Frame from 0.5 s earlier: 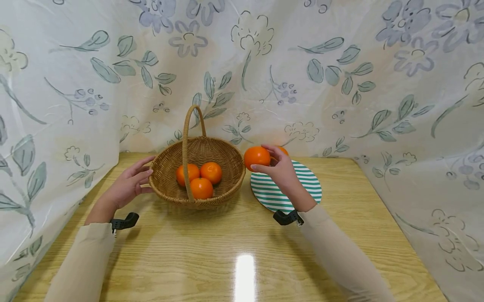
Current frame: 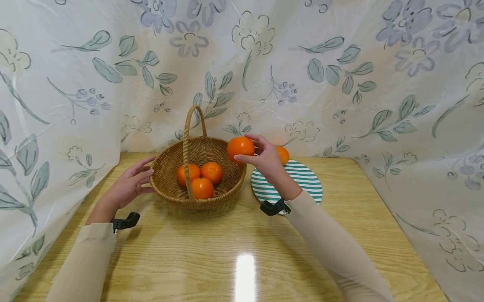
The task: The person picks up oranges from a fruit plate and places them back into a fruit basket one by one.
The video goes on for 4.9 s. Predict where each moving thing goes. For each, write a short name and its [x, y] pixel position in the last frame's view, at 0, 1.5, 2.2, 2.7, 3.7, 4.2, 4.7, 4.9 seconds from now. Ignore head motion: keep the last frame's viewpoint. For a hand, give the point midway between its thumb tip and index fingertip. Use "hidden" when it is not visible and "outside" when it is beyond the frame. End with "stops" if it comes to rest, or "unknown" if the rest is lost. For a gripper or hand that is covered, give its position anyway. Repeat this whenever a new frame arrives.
dark orange fruit: [240, 148] [202, 140] [203, 145] [201, 152] stops
right hand: [241, 145] [201, 136] [202, 141] [201, 149] [208, 140] [239, 136] [266, 142] [275, 143]

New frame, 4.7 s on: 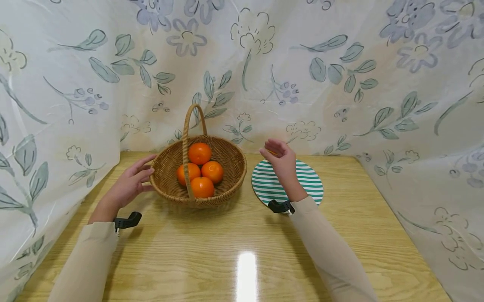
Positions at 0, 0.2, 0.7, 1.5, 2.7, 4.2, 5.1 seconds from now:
light orange fruit: [278, 155] [278, 155] [278, 155] [280, 153] [274, 150] [212, 133] [175, 156]
right hand: [266, 145] [275, 146] [284, 148] [280, 151] [277, 146] [213, 129] [177, 159]

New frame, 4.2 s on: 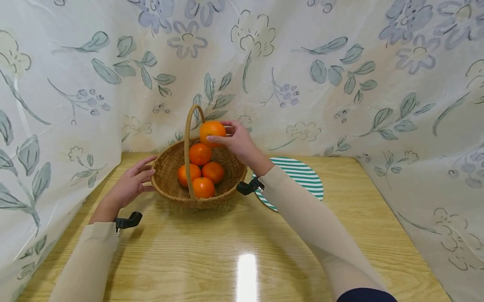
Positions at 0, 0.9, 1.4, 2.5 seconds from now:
light orange fruit: [213, 133] [176, 156] [172, 166] [169, 182]
right hand: [214, 130] [178, 160] [175, 168] [172, 177]

